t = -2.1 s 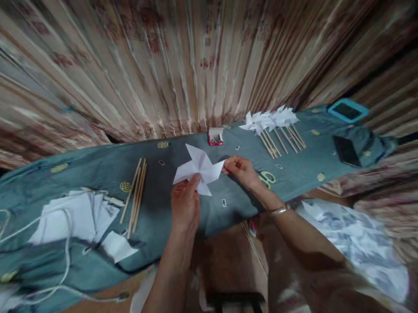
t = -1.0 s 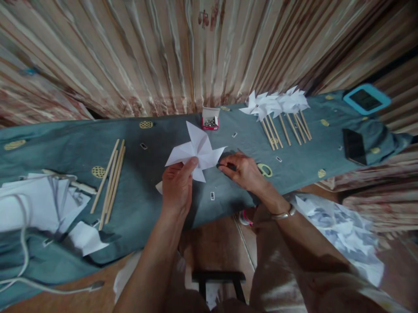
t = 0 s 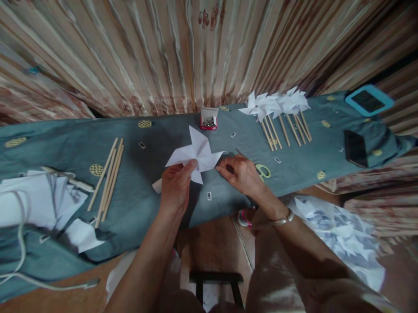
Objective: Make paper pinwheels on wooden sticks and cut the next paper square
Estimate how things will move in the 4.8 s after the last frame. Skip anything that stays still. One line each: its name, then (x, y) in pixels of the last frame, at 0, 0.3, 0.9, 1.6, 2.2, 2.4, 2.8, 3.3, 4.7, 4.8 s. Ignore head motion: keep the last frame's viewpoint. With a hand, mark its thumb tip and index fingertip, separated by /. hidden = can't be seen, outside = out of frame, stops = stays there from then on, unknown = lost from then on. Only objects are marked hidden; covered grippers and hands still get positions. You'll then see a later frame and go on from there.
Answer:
white paper pinwheel: (197, 157) (198, 158) (204, 158) (216, 161) (219, 170) (220, 171) (221, 171) (220, 172) (228, 180) (229, 180)
metal thumbtack: hidden hidden (233, 162) (225, 174) (221, 179) (223, 181) (224, 179) (223, 180) (230, 184) (230, 186)
left hand: (200, 160)/(195, 163) (200, 160)/(197, 162) (207, 161)/(203, 159) (218, 166)/(217, 162) (221, 177)/(219, 173) (223, 178)/(222, 175) (224, 178)/(223, 175) (225, 180)/(223, 173) (233, 184)/(227, 177) (234, 185)/(227, 178)
right hand: (218, 168)/(219, 171) (218, 172)/(214, 175) (238, 164)/(237, 166) (230, 176)/(228, 179) (223, 184)/(224, 184) (226, 184)/(227, 184) (227, 183)/(228, 181) (226, 185)/(228, 182) (231, 191)/(231, 181) (232, 190)/(232, 182)

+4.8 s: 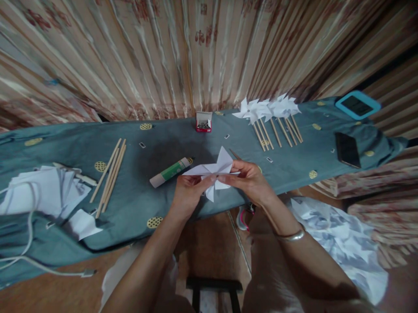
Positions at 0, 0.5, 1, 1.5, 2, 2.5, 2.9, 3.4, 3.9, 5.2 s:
white paper pinwheel: (216, 172) (215, 175) (215, 175) (214, 175) (215, 175) (215, 176) (216, 177) (216, 174) (217, 172) (207, 168)
metal thumbtack: (217, 177) (216, 177) hidden hidden hidden hidden hidden hidden (217, 175) (207, 170)
left hand: (221, 176)/(216, 171) (219, 178)/(213, 177) (220, 177)/(214, 172) (218, 177)/(212, 176) (220, 178)/(213, 180) (219, 177)/(213, 179) (219, 177)/(214, 178) (219, 175)/(213, 176) (223, 180)/(217, 177) (211, 172)/(206, 171)
right hand: (217, 179)/(219, 174) (216, 181)/(219, 177) (216, 179)/(216, 173) (214, 180)/(214, 172) (216, 180)/(217, 175) (216, 179)/(217, 176) (216, 180)/(219, 177) (217, 178)/(218, 173) (218, 177)/(220, 174) (208, 171)/(208, 169)

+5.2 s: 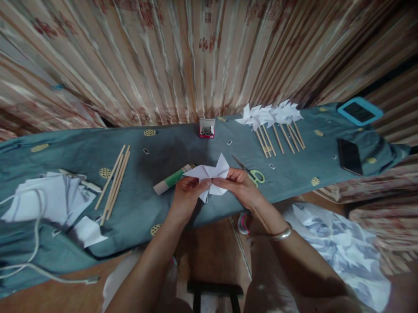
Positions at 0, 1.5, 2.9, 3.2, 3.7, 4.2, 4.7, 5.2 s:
white paper pinwheel: (212, 177) (209, 171) (221, 172) (222, 173) (226, 177) (242, 203) (215, 226) (211, 217)
wooden stick: (119, 184) (119, 184) (119, 184) (123, 167) (126, 171) (215, 246) (216, 237) (214, 245)
metal thumbtack: (212, 180) (209, 172) (221, 172) (222, 173) (226, 178) (244, 204) hidden hidden
left hand: (215, 182)/(210, 180) (212, 173)/(210, 173) (127, 173)/(128, 171) (120, 181)/(120, 180) (124, 180)/(125, 177) (219, 238)/(216, 240) (218, 236)/(219, 235) (213, 236)/(217, 232)
right hand: (213, 182)/(212, 179) (210, 174)/(209, 173) (221, 174)/(222, 172) (223, 176)/(224, 174) (227, 180)/(228, 177) (245, 208)/(243, 202) (221, 226)/(220, 227) (222, 215)/(216, 215)

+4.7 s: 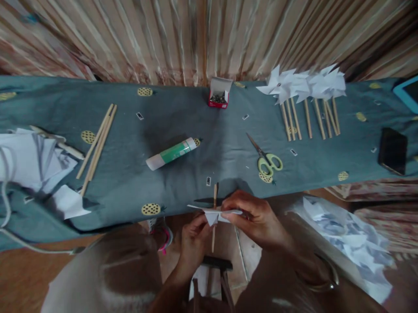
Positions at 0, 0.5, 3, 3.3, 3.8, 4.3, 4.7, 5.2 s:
white paper pinwheel: (216, 213) (212, 202) (212, 186) (213, 189) (211, 183) (210, 178) (211, 178) (212, 185)
wooden stick: (214, 223) (210, 226) (225, 258) (231, 286) (231, 284) (232, 282) (233, 278) (234, 310)
left hand: (217, 222)/(219, 220) (211, 220)/(216, 217) (225, 228)/(221, 218) (229, 238)/(224, 222) (229, 236)/(222, 221) (230, 236)/(222, 221) (229, 232)/(222, 219) (228, 241)/(221, 223)
right hand: (223, 214)/(222, 214) (225, 201)/(218, 201) (214, 189)/(218, 188) (215, 193)/(225, 189) unknown

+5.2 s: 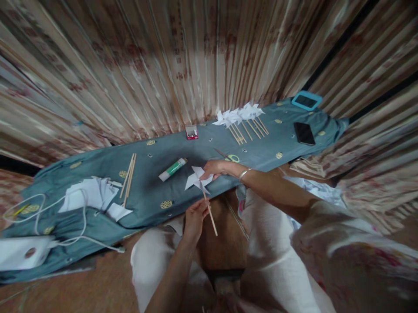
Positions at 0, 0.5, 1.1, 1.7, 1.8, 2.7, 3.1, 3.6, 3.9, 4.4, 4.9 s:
white paper pinwheel: (199, 179) (200, 147) (202, 142) (201, 140) (200, 140) (204, 142) (202, 142) (201, 143) (199, 142) (197, 140) (196, 140)
wooden stick: (209, 210) (207, 176) (207, 171) (206, 169) (205, 168) (205, 169) (204, 168) (203, 169) (202, 168) stops
metal thumbtack: hidden (201, 147) (202, 142) (201, 140) (200, 140) (204, 143) (202, 142) (201, 143) (199, 142) (197, 141) (196, 140)
left hand: (211, 201)/(209, 199) (210, 167)/(207, 167) (208, 161)/(207, 162) (208, 164)/(206, 165) (207, 164)/(204, 165) (208, 168)/(205, 168) (207, 167)/(204, 167) (206, 167)/(204, 167) (204, 166)/(202, 166) stops
right hand: (197, 181)/(203, 177) (215, 138)/(212, 147) (203, 160)/(202, 161) (203, 157)/(203, 158) (205, 156)/(202, 154) (210, 141)/(214, 146) (206, 146)/(209, 149) (213, 139)/(214, 142) (213, 142)/(215, 144) (210, 145)/(211, 148) (204, 150)/(206, 154)

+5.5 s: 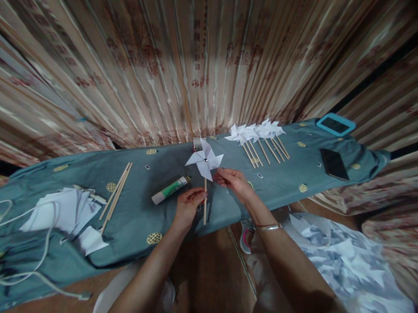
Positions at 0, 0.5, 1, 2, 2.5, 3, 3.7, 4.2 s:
white paper pinwheel: (206, 159) (213, 164) (208, 160) (205, 160) (206, 160) (212, 164) (209, 162) (206, 160)
metal thumbtack: (206, 159) (213, 164) (208, 160) (205, 160) (206, 160) (212, 164) (209, 162) (206, 160)
right hand: (217, 170)/(216, 176) (230, 162)/(232, 163) (224, 167)/(226, 168) (214, 176)/(216, 179) (210, 179)/(211, 182) (232, 160)/(232, 160) (227, 167)/(228, 167) (223, 170)/(224, 172)

